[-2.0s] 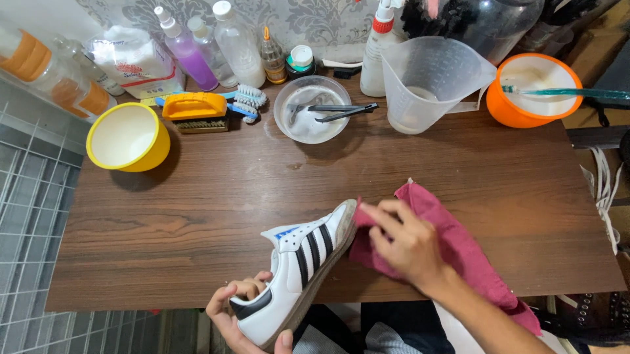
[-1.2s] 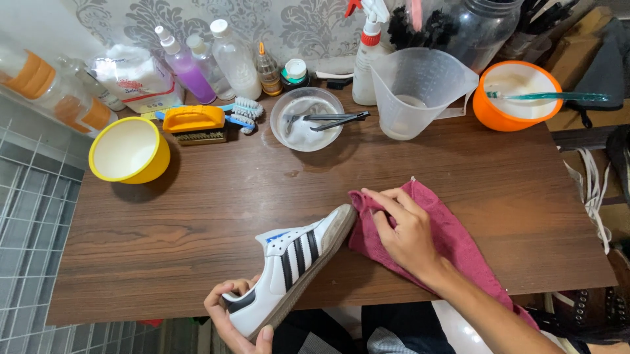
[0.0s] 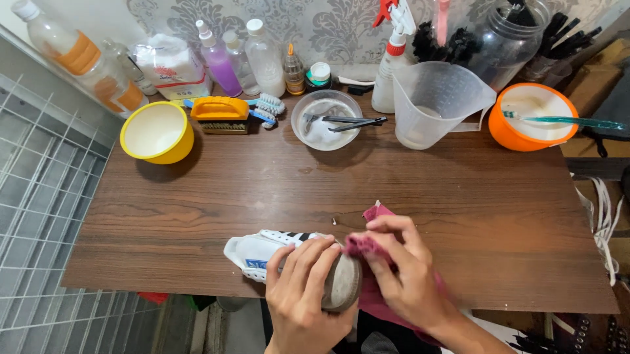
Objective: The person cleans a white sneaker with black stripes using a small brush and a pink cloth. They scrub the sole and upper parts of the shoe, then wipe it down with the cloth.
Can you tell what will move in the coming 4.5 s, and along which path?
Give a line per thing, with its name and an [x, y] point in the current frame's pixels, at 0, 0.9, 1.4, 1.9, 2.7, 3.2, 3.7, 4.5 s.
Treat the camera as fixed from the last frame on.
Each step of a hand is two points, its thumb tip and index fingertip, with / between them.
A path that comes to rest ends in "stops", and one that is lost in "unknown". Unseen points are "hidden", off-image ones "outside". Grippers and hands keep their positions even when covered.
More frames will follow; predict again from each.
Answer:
white sneaker with black stripes: [290, 264] [300, 282] [296, 291] [296, 277] [324, 256] [349, 231] [363, 230] [356, 253]
pink cloth: [389, 270] [365, 266] [390, 271] [383, 283] [487, 240] [483, 233] stops
small white brush with black handle: [520, 12] [520, 12] [520, 12] [520, 12] [520, 12] [520, 12] [520, 12] [605, 1]
left hand: [352, 275]/[339, 248] [318, 317]/[312, 297] [323, 328]/[298, 307] [323, 316]/[299, 298] [387, 271]/[388, 241] [400, 244]/[404, 195] [386, 250]/[367, 209] [359, 264]/[325, 251]
right hand: [375, 256]/[361, 243] [365, 264]/[346, 248] [362, 269]/[345, 250] [362, 249]/[341, 232] [427, 246]/[440, 209] [429, 261]/[423, 222] outside outside

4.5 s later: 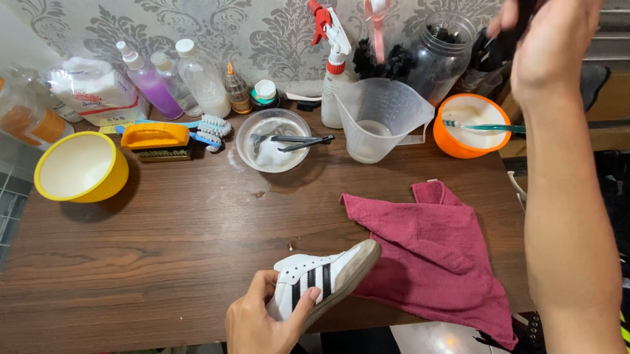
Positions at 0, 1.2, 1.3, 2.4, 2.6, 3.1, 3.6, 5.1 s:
white sneaker with black stripes: [315, 283] [297, 284] [287, 281] [301, 288] [302, 288] [302, 289] [304, 292] [305, 281]
small white brush with black handle: [517, 25] [391, 233] [391, 231] [394, 261] [394, 263] [402, 276] [392, 275] [380, 270]
left hand: [318, 296]/[283, 284] [295, 305]/[265, 301] [287, 305]/[258, 301] [298, 305]/[268, 301] [298, 306]/[268, 301] [305, 304]/[263, 289] [334, 304]/[295, 269] [344, 281]/[331, 262]
right hand: [531, 2]/[513, 14] [392, 244]/[382, 218] [390, 242]/[384, 213] [392, 277]/[394, 252] [391, 279]/[399, 259] [395, 281]/[398, 257] [390, 288]/[393, 266] [377, 277]/[382, 250]

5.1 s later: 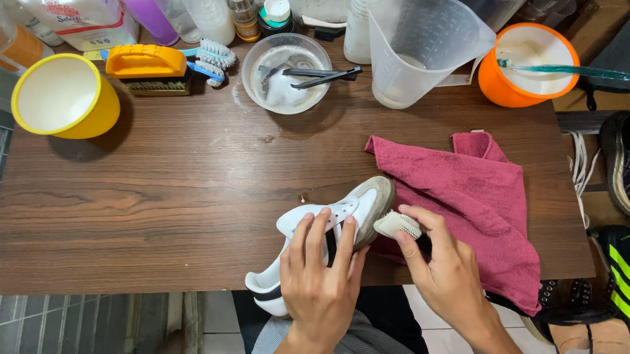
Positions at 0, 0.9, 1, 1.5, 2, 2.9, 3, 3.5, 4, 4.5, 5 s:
white sneaker with black stripes: [320, 238] [324, 240] [324, 239] [325, 242] [324, 244] [316, 235] [315, 232] [307, 229] stops
small white brush with black handle: [406, 230] [406, 232] [408, 229] [410, 232] [409, 235] [416, 210] [410, 210] [388, 199] [383, 200] [377, 208] [375, 210]
left hand: [364, 241]/[351, 219] [368, 243]/[360, 225] [368, 243]/[360, 225] [368, 243]/[361, 226] [370, 244]/[361, 227] [360, 237]/[344, 220] [357, 235]/[342, 216] [354, 231]/[337, 209] stops
right hand: [400, 238]/[407, 208] [400, 231]/[401, 212] [398, 231]/[401, 211] [399, 232]/[403, 211] [399, 235]/[402, 213] [419, 222]/[417, 201] [407, 219]/[404, 198] [366, 206]/[373, 186] [359, 206]/[368, 189] [357, 211]/[364, 194] [357, 214]/[361, 195]

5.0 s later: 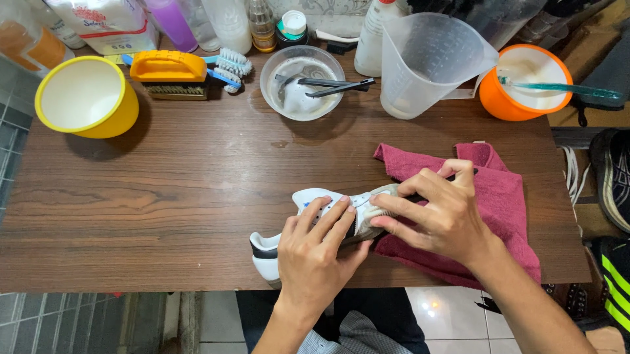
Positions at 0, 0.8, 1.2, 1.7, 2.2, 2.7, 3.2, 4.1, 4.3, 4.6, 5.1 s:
small white brush with black handle: [389, 209] [384, 210] [390, 203] [387, 207] [387, 208] [387, 207] [401, 198] [388, 207] [386, 208] stops
right hand: [371, 214]/[376, 196] [367, 214]/[370, 196] [369, 210]/[373, 193] [369, 211]/[372, 194] [369, 212]/[372, 195] [369, 211]/[372, 194] [381, 201]/[385, 184] [367, 216]/[372, 199] stops

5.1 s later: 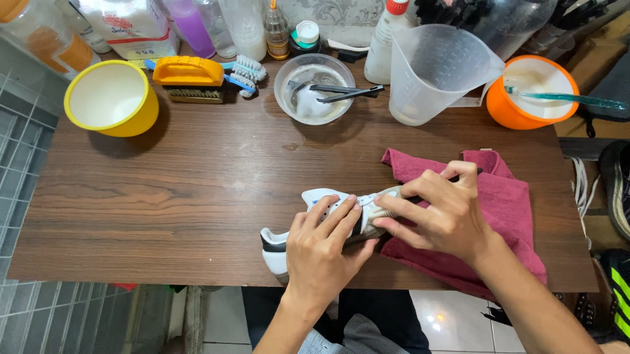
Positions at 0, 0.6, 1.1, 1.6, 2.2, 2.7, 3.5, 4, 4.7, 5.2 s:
white sneaker with black stripes: [331, 227] [332, 228] [332, 229] [333, 229] [333, 230] [335, 232] [340, 233] [341, 231] [352, 239] [361, 254]
small white brush with black handle: [392, 210] [391, 216] [392, 216] [396, 216] [407, 208] [409, 219] [424, 211] [421, 214] [463, 208] [462, 238]
left hand: [371, 229]/[359, 209] [372, 231]/[361, 209] [374, 231]/[361, 209] [374, 232]/[362, 210] [374, 232]/[362, 210] [379, 234]/[365, 216] [386, 238]/[373, 223] [387, 236]/[374, 223] [383, 258]/[360, 251] [393, 272]/[374, 255]
right hand: [373, 217]/[378, 201] [374, 221]/[380, 203] [375, 219]/[382, 202] [379, 218]/[386, 200] [385, 212]/[394, 196] [392, 222]/[400, 202] [401, 215]/[412, 200] [393, 224]/[405, 208] [472, 202]/[459, 200] [473, 231]/[454, 235]

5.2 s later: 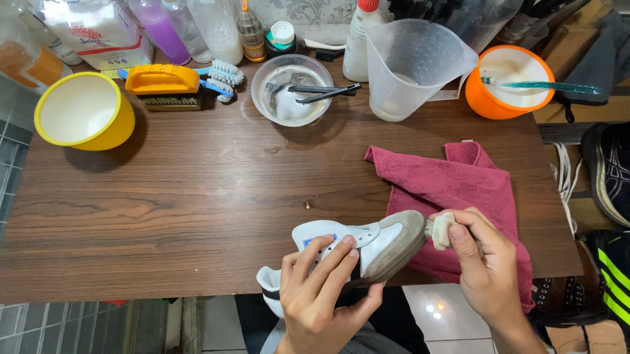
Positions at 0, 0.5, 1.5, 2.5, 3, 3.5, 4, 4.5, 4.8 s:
white sneaker with black stripes: [345, 256] [328, 249] [328, 244] [316, 240] [325, 225] [328, 228] stops
small white brush with black handle: [445, 232] [427, 234] [409, 221] [410, 217] [402, 216] [400, 209] [402, 213] [401, 217] [405, 210]
left hand: [377, 272]/[356, 256] [367, 250]/[361, 244] [369, 240]/[367, 231] [355, 233]/[349, 222] [361, 243]/[325, 189] [371, 244]/[333, 188] [367, 245]/[340, 192] stops
right hand: [455, 225]/[437, 230] [417, 233]/[426, 223] [396, 216]/[408, 209] [402, 215]/[414, 206] [410, 218]/[401, 203] [401, 219]/[398, 186] [398, 216]/[401, 192] [397, 218]/[400, 198] [400, 214]/[403, 193]

